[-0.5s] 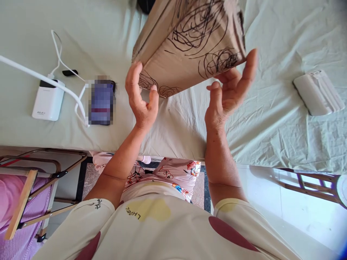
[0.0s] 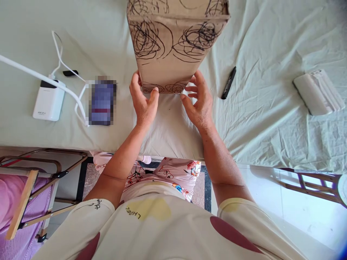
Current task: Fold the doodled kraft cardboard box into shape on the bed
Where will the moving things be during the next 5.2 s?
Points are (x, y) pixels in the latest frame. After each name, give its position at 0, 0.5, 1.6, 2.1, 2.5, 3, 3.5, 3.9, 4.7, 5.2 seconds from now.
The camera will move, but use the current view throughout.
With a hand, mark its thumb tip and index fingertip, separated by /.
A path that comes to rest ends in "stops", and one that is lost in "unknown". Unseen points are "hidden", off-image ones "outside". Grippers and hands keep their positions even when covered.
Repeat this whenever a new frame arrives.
doodled kraft cardboard box: (173, 42) (156, 42) (166, 43) (173, 46) (181, 46) (178, 51) (163, 49) (186, 56) (188, 58) (181, 58)
right hand: (179, 97)/(190, 69) (175, 99)/(181, 76) (178, 101)/(181, 82) (197, 90)/(209, 66) (206, 92)/(202, 76) (193, 90)/(192, 76) (193, 89)/(193, 74) (176, 104)/(171, 88) (191, 88)/(200, 63) (206, 81)/(225, 60)

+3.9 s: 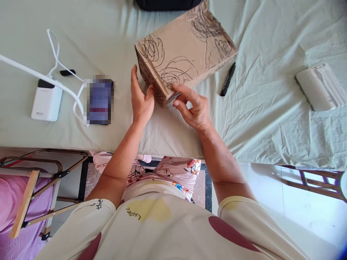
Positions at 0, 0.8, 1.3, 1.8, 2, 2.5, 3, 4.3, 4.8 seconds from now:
doodled kraft cardboard box: (184, 52) (186, 55) (179, 55) (179, 52) (178, 54) (189, 59) (185, 52) (184, 45) (180, 43)
left hand: (152, 80)/(135, 64) (164, 87)/(166, 74) (148, 82)/(152, 66) (156, 87)/(144, 73) (153, 87)/(143, 78) (153, 83)/(139, 58) (169, 87)/(155, 61) (166, 86)/(158, 54) (152, 83)/(128, 59)
right hand: (175, 102)/(170, 86) (190, 86)/(198, 60) (205, 78)/(225, 56) (198, 89)/(201, 88) (199, 90)/(201, 87) (232, 78)/(239, 58) (196, 85)/(208, 59) (199, 83)/(223, 46) (190, 82)/(213, 53)

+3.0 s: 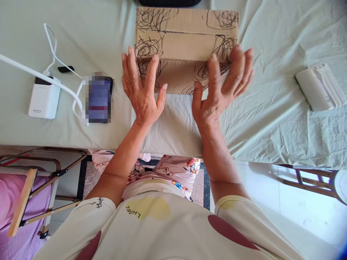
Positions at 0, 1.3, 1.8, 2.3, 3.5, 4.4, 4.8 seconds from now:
doodled kraft cardboard box: (186, 49) (186, 42) (181, 40) (188, 37) (179, 50) (171, 49) (173, 48)
left hand: (169, 85)/(156, 58) (167, 84)/(159, 51) (153, 81)/(128, 56) unknown
right hand: (196, 84)/(209, 57) (200, 82)/(224, 43) (190, 80)/(214, 51) (205, 80)/(221, 53) (188, 85)/(189, 65) (185, 89)/(180, 73) (203, 82)/(220, 54)

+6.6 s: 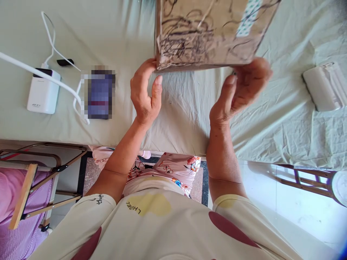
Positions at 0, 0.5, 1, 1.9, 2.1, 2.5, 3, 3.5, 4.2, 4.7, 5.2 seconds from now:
doodled kraft cardboard box: (211, 29) (199, 32) (193, 33) (187, 44) (184, 44) (187, 44) (196, 46) (192, 46) (192, 44) (198, 37) (199, 46)
left hand: (160, 77)/(159, 64) (169, 81)/(153, 52) (173, 88)/(161, 54) (167, 77)/(155, 47) (171, 80)/(159, 49) (184, 88)/(177, 60) (182, 89)/(179, 72) (163, 76)/(163, 57) (163, 86)/(154, 70) (162, 78)/(144, 49) (166, 82)/(156, 48)
right hand: (231, 80)/(240, 61) (198, 84)/(217, 54) (189, 80)/(211, 45) unknown

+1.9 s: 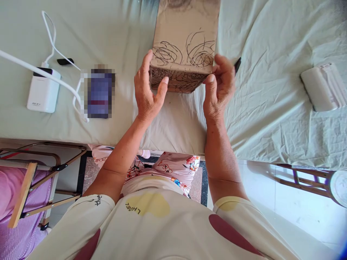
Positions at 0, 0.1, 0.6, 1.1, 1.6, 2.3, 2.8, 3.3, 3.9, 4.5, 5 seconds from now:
doodled kraft cardboard box: (185, 43) (183, 44) (186, 43) (195, 46) (191, 46) (191, 44) (197, 37) (197, 46) (194, 47) (193, 43) (191, 40)
left hand: (166, 76)/(154, 47) (170, 79)/(158, 49) (182, 88)/(176, 60) (180, 89)/(178, 72) (162, 75)/(162, 56) (162, 85)/(153, 70) (162, 77)/(144, 48) (165, 82)/(155, 48) (179, 80)/(175, 51) (171, 86)/(158, 50) (161, 77)/(148, 51)

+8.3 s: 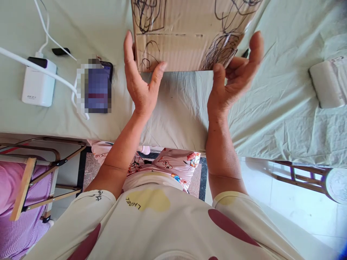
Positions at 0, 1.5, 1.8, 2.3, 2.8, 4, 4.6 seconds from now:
doodled kraft cardboard box: (194, 30) (178, 40) (166, 43) (178, 37) (184, 35) (187, 41) (186, 44)
left hand: (160, 62)/(124, 32) (149, 62)/(113, 34) (157, 59)/(123, 14) (178, 89)/(175, 41) (181, 84)/(184, 52) (178, 79)/(186, 76) (170, 74)/(172, 59)

